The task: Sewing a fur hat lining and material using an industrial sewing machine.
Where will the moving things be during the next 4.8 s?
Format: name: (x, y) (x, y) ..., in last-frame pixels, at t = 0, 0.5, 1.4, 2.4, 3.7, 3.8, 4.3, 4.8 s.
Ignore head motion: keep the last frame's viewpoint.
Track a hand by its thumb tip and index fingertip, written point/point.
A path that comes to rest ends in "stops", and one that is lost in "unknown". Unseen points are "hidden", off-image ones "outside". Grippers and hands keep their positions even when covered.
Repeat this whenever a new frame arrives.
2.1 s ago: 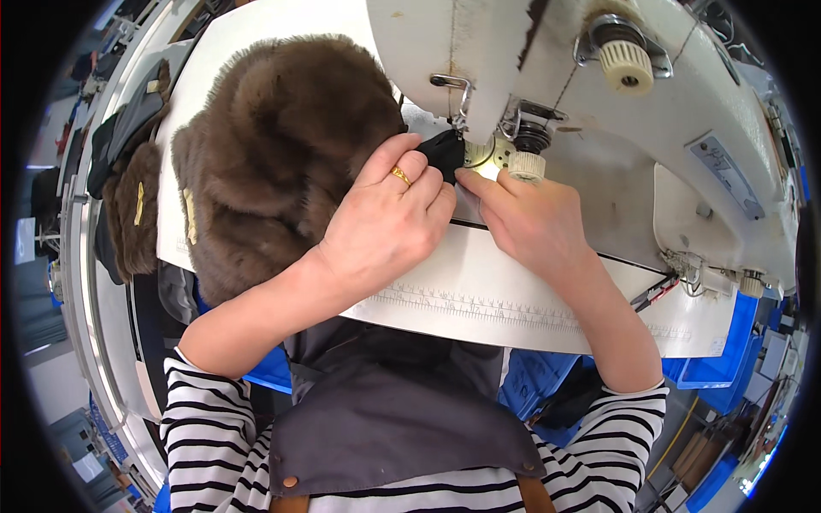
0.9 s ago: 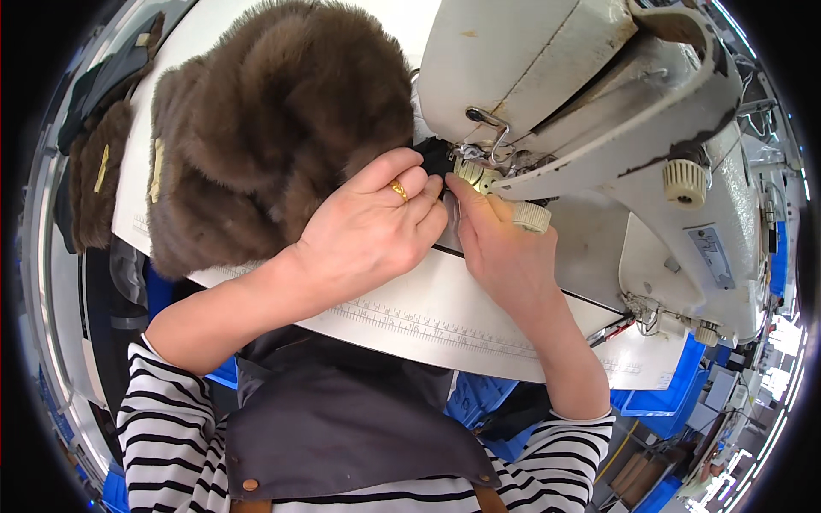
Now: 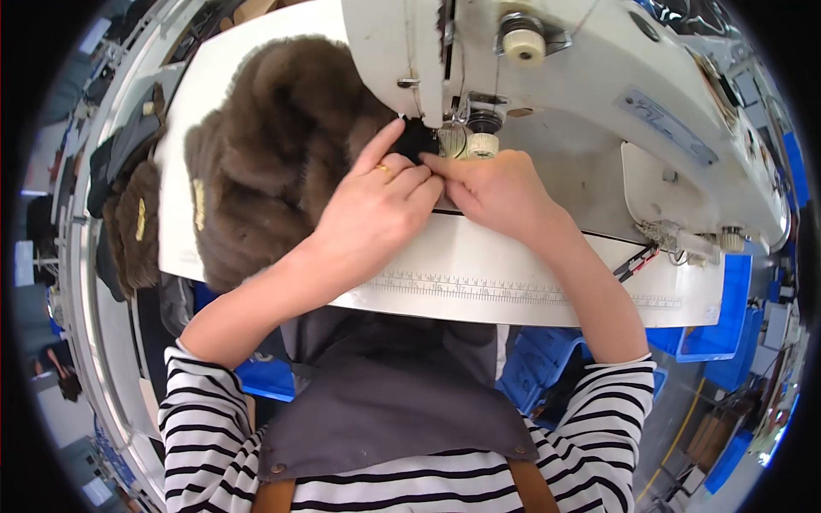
brown fur-lined black hat: (285, 154) (299, 228) (306, 236) (284, 227) (314, 250) (316, 248) (304, 246) (309, 235)
left hand: (414, 192)/(423, 172) (386, 144)/(385, 123) (405, 167)/(409, 156) (386, 149)/(400, 136) (421, 166)/(412, 154) (420, 163)/(414, 151) (414, 173)/(417, 167) (412, 172)/(416, 167)
right hand: (454, 179)/(433, 164) (462, 196)/(435, 161) (437, 181)/(432, 166) (400, 162)/(405, 160) (436, 185)/(451, 201) (442, 184)/(459, 184) (448, 205)/(442, 185) (449, 210)/(434, 181)

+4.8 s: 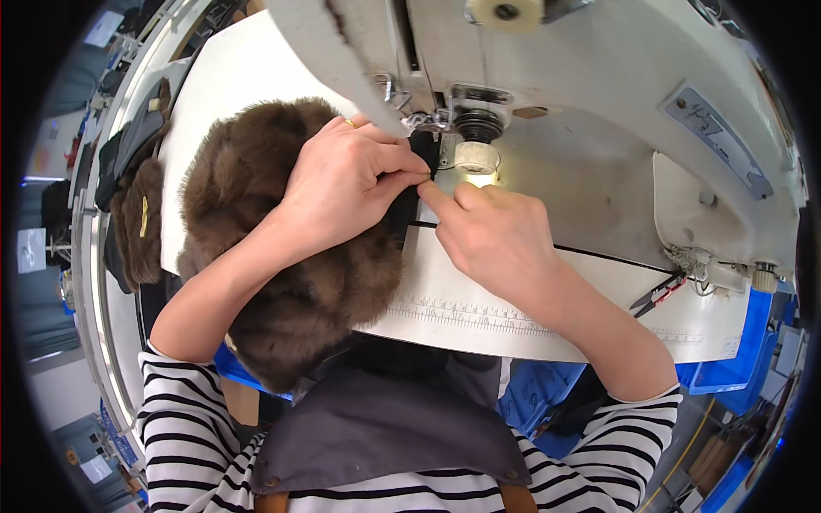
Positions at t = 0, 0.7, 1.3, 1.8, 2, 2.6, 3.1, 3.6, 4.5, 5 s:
brown fur-lined black hat: (298, 244) (299, 243) (301, 249) (306, 254) (313, 262) (311, 262) (308, 254) (315, 259) (326, 255) (336, 257)
left hand: (411, 177)/(417, 171) (404, 175)/(409, 161) (402, 178)/(411, 165) (401, 158)/(404, 147) (390, 157)/(395, 144) (407, 158)/(398, 150) (401, 158)/(397, 143) (418, 160)/(400, 147) (422, 161)/(423, 136) (432, 153)/(425, 143)
right hand: (453, 220)/(437, 187) (455, 222)/(438, 179) (458, 226)/(445, 186) (462, 209)/(452, 187) (457, 208)/(440, 174) (459, 211)/(451, 185) (466, 209)/(446, 171) (464, 201)/(451, 168) (476, 175)/(485, 169) (453, 160)/(472, 186)

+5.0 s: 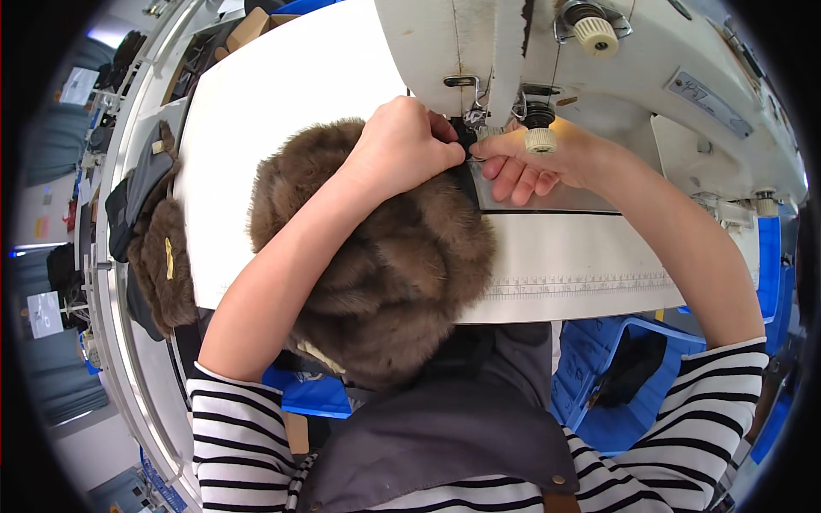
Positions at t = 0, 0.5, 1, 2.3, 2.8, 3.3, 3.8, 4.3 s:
brown fur-lined black hat: (382, 263) (381, 258) (374, 256) (373, 266) (375, 263) (374, 258) (367, 264) (364, 275)
left hand: (457, 149)/(446, 142) (456, 142)/(450, 141) (455, 154)/(453, 136) (442, 165)/(449, 160) (447, 159)/(444, 154) (454, 154)/(449, 139) (432, 150)/(426, 145) (440, 184)/(432, 151)
right hand: (478, 153)/(498, 174) (482, 152)/(497, 179) (484, 154)/(490, 179) (488, 155)/(494, 180) (485, 156)/(495, 181) (483, 184)/(466, 161) (485, 195)/(467, 168) (491, 172)/(487, 163)

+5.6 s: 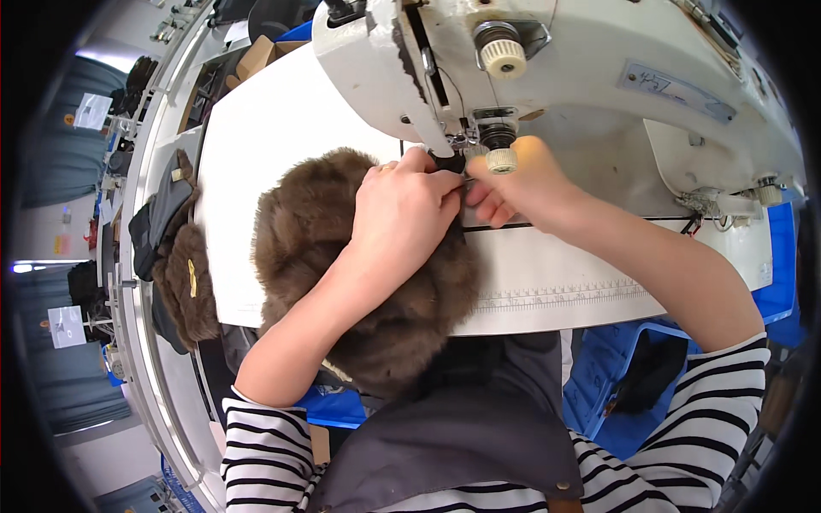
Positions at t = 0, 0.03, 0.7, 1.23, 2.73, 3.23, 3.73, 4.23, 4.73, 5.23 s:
left hand: (450, 194)/(453, 178) (450, 192)/(451, 178) (440, 185)/(430, 173) (436, 164)/(432, 146) (421, 178)/(411, 170) (434, 177)/(427, 172) (444, 177)/(428, 175) (438, 171)/(420, 170) (420, 173)/(408, 160) (424, 176)/(408, 176)
right hand: (469, 168)/(473, 179) (478, 166)/(481, 180) (480, 177)/(468, 190) (459, 166)/(456, 181) (488, 221)/(465, 190) (486, 225)/(459, 195) (478, 225)/(460, 196) (478, 224)/(461, 199) (472, 224)/(452, 191) (475, 223)/(455, 191)

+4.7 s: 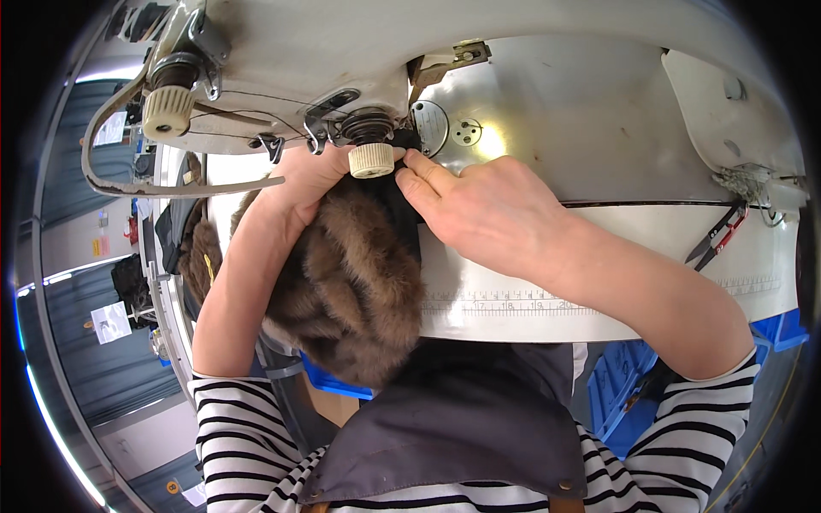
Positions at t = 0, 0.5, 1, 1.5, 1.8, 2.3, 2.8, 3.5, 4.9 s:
brown fur-lined black hat: (349, 272) (346, 276) (351, 278) (348, 282) (349, 279) (346, 273) (348, 273) (357, 256) (640, 432)
left hand: (385, 154)/(378, 140) (394, 155)/(378, 158) (411, 150)/(387, 153) (401, 172)/(408, 159) (397, 176)/(410, 159) (406, 156)/(401, 158) (401, 152)/(401, 143) (411, 155)/(407, 160) (388, 419)/(433, 371)
right hand: (448, 206)/(423, 170) (453, 205)/(427, 170) (460, 210)/(432, 175) (467, 211)/(438, 177) (466, 206)/(435, 173) (467, 202)/(436, 162) (465, 195)/(435, 158) (464, 194)/(442, 165) (704, 468)/(714, 452)

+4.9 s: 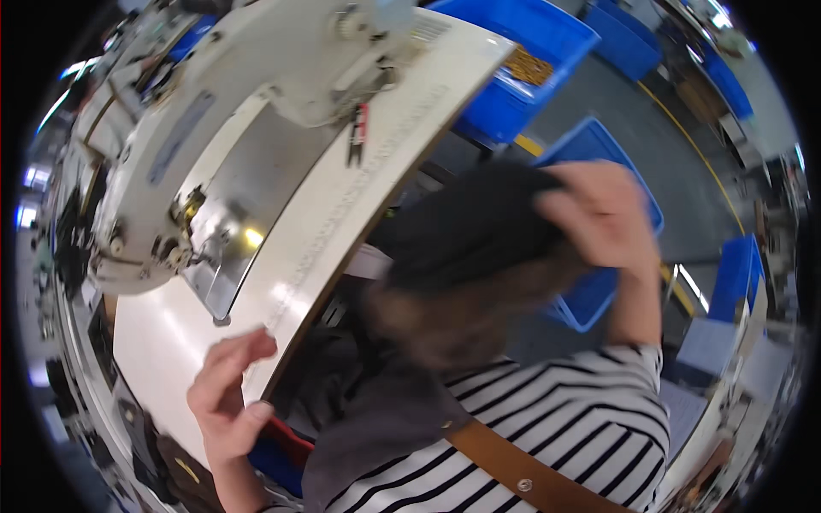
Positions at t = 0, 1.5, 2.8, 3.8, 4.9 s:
brown fur-lined black hat: (144, 442) (142, 441) (193, 393) (197, 424) (228, 411)
left hand: (270, 390)/(248, 323) (126, 463)/(112, 460) (219, 427)/(203, 424) (165, 430)/(160, 417) (240, 388)/(192, 348)
right hand: (559, 204)/(552, 191) (289, 342)/(274, 342) (175, 321)/(176, 301) (245, 352)/(226, 345) (307, 355)/(306, 331)

